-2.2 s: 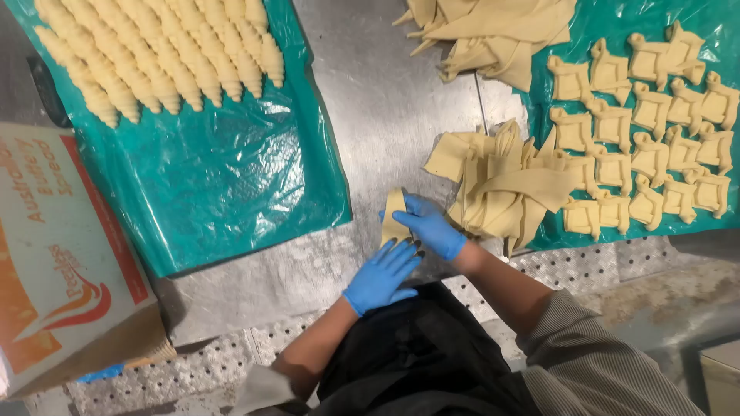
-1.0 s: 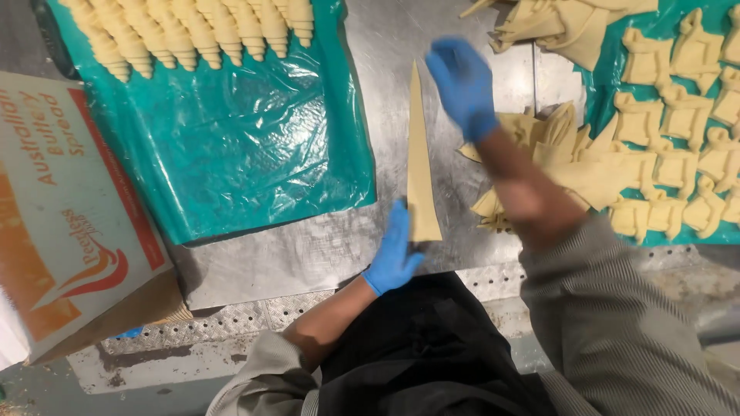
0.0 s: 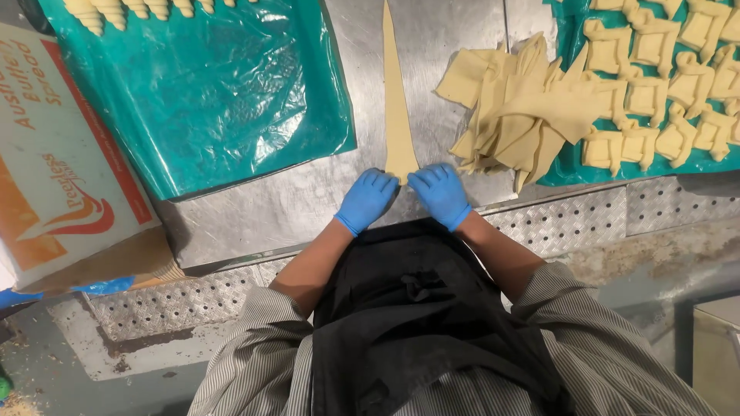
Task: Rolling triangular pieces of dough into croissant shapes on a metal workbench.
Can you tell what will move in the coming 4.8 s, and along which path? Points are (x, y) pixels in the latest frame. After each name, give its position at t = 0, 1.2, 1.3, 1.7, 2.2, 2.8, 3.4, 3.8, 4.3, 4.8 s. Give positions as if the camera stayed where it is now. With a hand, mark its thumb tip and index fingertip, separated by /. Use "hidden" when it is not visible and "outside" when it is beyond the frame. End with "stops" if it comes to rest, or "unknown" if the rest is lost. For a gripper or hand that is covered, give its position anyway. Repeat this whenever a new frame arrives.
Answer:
dough triangle for croissant: (398, 125) (399, 116) (399, 118) (400, 118) (397, 95) (443, 192) (463, 225) (458, 215) (469, 211) (480, 210)
left hand: (395, 193)/(395, 186) (398, 191)/(398, 165) (399, 186)/(392, 155) (369, 203)/(351, 176) (375, 182)/(353, 154) (409, 196)/(410, 190) (417, 225)/(405, 213) (420, 215)/(404, 208) (406, 212)/(404, 200) (401, 207)/(408, 188)
right hand: (417, 190)/(410, 179) (406, 200)/(406, 167) (404, 194)/(404, 160) (398, 194)/(396, 159) (395, 131)/(389, 112) (470, 188)/(434, 164) (485, 223)/(441, 180) (481, 225)/(439, 175) (486, 214)/(451, 168) (490, 215)/(450, 172)

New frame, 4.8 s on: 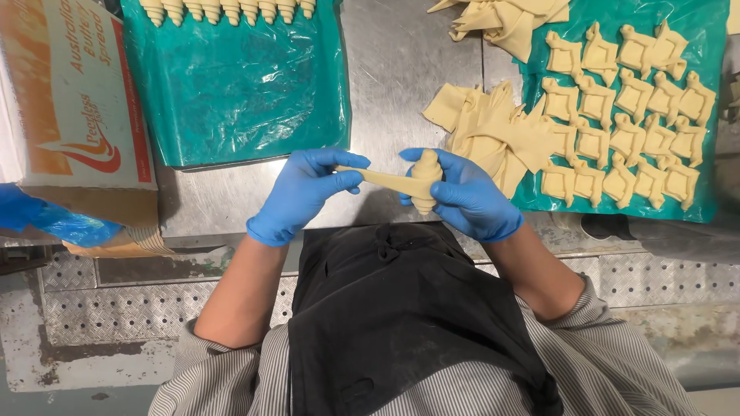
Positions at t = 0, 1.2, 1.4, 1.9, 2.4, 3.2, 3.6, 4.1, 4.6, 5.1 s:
dough triangle for croissant: (423, 183) (383, 166) (324, 169) (58, 3) outside outside outside outside outside outside
dough triangle for croissant: (517, 134) (517, 134) (517, 134) (517, 134) (517, 134) (517, 134) (517, 134) (517, 134) (517, 134) (484, 144)
left hand: (360, 180)/(368, 166) (361, 169)/(369, 156) (327, 165)/(337, 156) (146, 176)/(152, 163) (119, 185)/(139, 178) outside outside outside (384, 125)/(382, 91) (403, 152)/(391, 118)
right hand: (432, 191)/(405, 161) (410, 168)/(386, 148) (372, 165)/(354, 147) (156, 27)/(156, 19) (109, 6)/outside (263, 129)/(267, 131) (336, 136)/(336, 134) (342, 158)/(345, 152) (434, 187)/(438, 181) (493, 164)/(510, 142)

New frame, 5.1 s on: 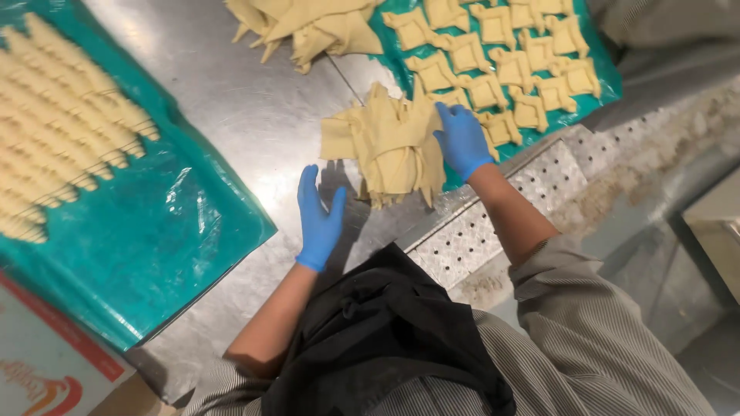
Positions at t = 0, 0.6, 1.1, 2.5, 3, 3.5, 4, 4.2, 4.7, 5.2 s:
dough triangle for croissant: (414, 127) (370, 171) (332, 231) (290, 198) (287, 204) (296, 206) (290, 203) (286, 204) (287, 206) (292, 195)
left hand: (342, 192)/(313, 168) (334, 187)/(379, 194) (341, 236)/(342, 224) (367, 271)/(346, 231) (329, 258)/(311, 237) (323, 255)/(317, 245) (335, 270)/(320, 244) (331, 267)/(315, 243) (325, 266)/(316, 245) (315, 270)/(297, 253)
right hand: (436, 134)/(438, 104) (380, 167)/(389, 150) (320, 197)/(313, 215) (257, 146)/(260, 148) (328, 238)/(318, 226) (348, 238)/(333, 233) (346, 265)/(330, 238) (343, 262)/(326, 235) (341, 257)/(320, 238) (338, 243)/(315, 227)

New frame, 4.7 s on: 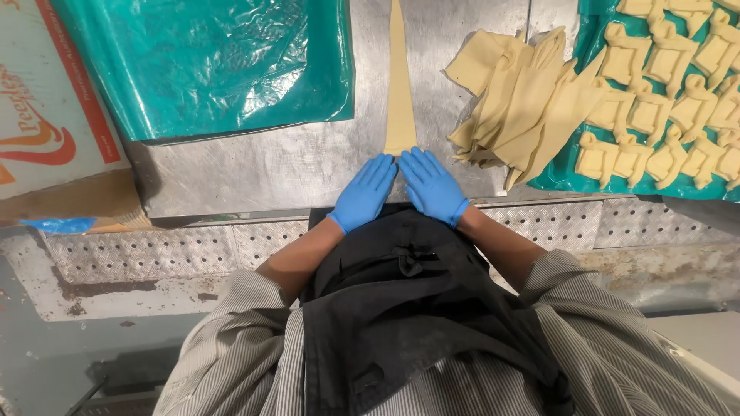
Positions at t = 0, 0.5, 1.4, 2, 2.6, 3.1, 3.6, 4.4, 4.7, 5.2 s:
dough triangle for croissant: (399, 104) (423, 98) (424, 205) (417, 337) outside outside outside hidden outside outside
left hand: (386, 186)/(392, 161) (380, 185)/(375, 157) (387, 142)/(387, 124) (420, 180)/(419, 174) (413, 186)/(412, 178) (409, 183)/(412, 168) (414, 190)/(419, 173) (430, 183)/(439, 167) (427, 173)/(433, 159) (311, 145)/(314, 124)
right hand: (408, 187)/(403, 157) (415, 173)/(406, 143) (434, 128)/(409, 114) (473, 172)/(442, 142) (480, 188)/(444, 154) (475, 200)/(443, 156) (492, 213)/(458, 168) (501, 208)/(465, 163) (492, 195)/(460, 147) (344, 153)/(322, 124)

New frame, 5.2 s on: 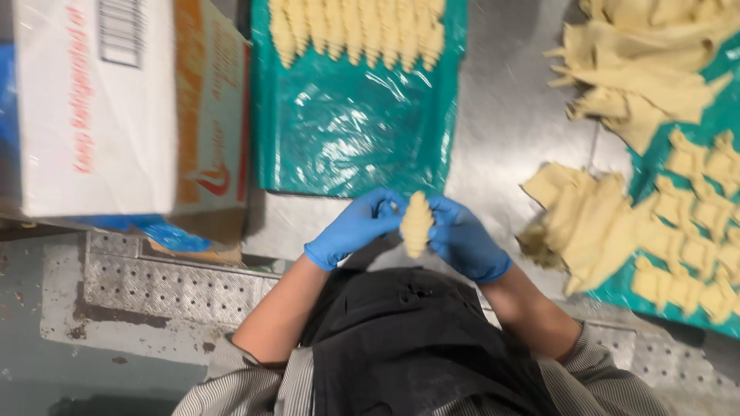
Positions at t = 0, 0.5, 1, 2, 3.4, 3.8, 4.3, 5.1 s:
dough triangle for croissant: (416, 224) (287, 30) outside outside stops
dough triangle for croissant: (609, 245) (609, 245) (609, 245) (609, 245) (568, 245) (607, 265) (484, 213) (469, 175)
left hand: (401, 217)/(404, 203) (284, 153)/(288, 149) (270, 39)/(258, 36) (500, 165)/(493, 142) (462, 173)/(451, 159) (490, 237)/(493, 235) (493, 186)/(505, 202) (461, 240)/(470, 203)
right hand: (433, 229)/(414, 205) (305, 54)/(312, 41) (281, 50)/(281, 19) (485, 241)/(492, 235) (596, 207)/(596, 203) (610, 264)/(619, 257) (514, 197)/(490, 207) (470, 163)/(459, 160)

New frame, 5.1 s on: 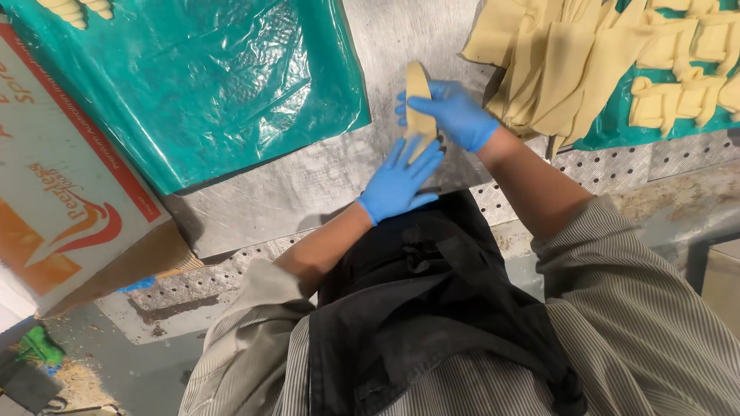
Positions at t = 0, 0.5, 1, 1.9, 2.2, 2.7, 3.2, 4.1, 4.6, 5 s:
dough triangle for croissant: (419, 113) (409, 89) (410, 87) (411, 73) (413, 75) (412, 72) (410, 41) (422, 173) (422, 181) (433, 184)
left hand: (435, 188)/(431, 144) (424, 202)/(431, 155) (419, 168)/(408, 123) (412, 166)/(412, 129) (411, 160)/(411, 127) (392, 161)/(383, 127) (377, 159)/(360, 126) (385, 184)/(388, 175) (386, 193)/(391, 182) (392, 196)/(394, 184)
right hand: (412, 101)/(402, 97) outside unknown

